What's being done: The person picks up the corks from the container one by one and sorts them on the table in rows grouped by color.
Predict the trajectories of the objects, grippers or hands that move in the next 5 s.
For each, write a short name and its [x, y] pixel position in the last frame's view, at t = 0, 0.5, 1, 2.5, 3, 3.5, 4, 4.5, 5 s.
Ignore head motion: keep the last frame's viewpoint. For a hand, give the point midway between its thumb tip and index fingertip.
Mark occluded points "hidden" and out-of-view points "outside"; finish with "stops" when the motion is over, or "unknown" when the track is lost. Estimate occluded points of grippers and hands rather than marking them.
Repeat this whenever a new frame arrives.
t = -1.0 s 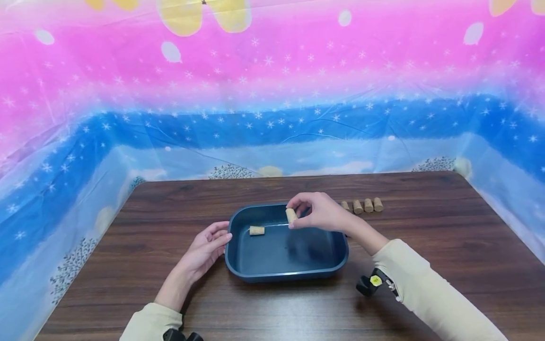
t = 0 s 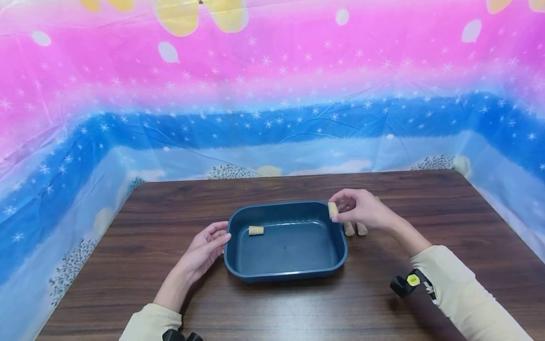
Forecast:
light tan cork: [333, 210] [352, 210] [369, 215] [375, 226] [375, 226] [370, 226] stops
right hand: [324, 208] [342, 208] [358, 212] [362, 222] [363, 221] [363, 222] [361, 220] [348, 201] [305, 201]

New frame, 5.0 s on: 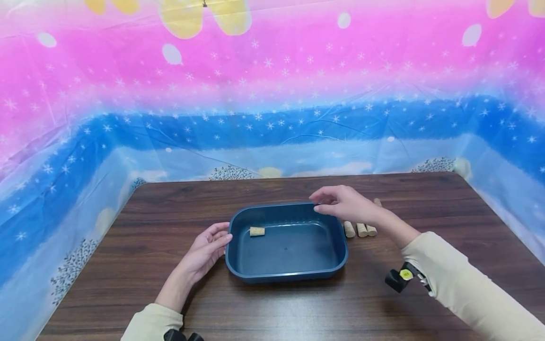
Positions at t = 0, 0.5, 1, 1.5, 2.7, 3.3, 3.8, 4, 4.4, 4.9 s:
light tan cork: [257, 231] [257, 231] [257, 231] [254, 231] [264, 244] [265, 246] [271, 242] [273, 233] [290, 221] [316, 212]
right hand: [307, 202] [274, 209] [254, 222] [251, 230] [257, 237] [257, 241] [263, 239] [267, 231] [283, 218] [308, 211]

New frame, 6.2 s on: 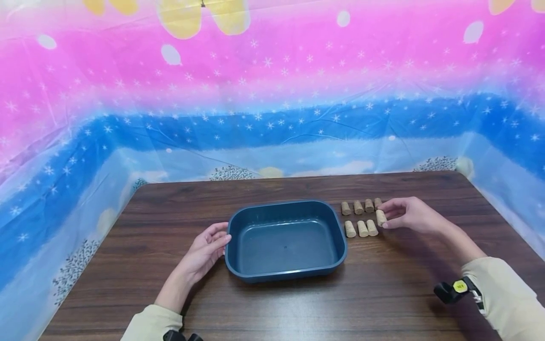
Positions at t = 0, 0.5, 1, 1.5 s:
light tan cork: [381, 218] [388, 225] stops

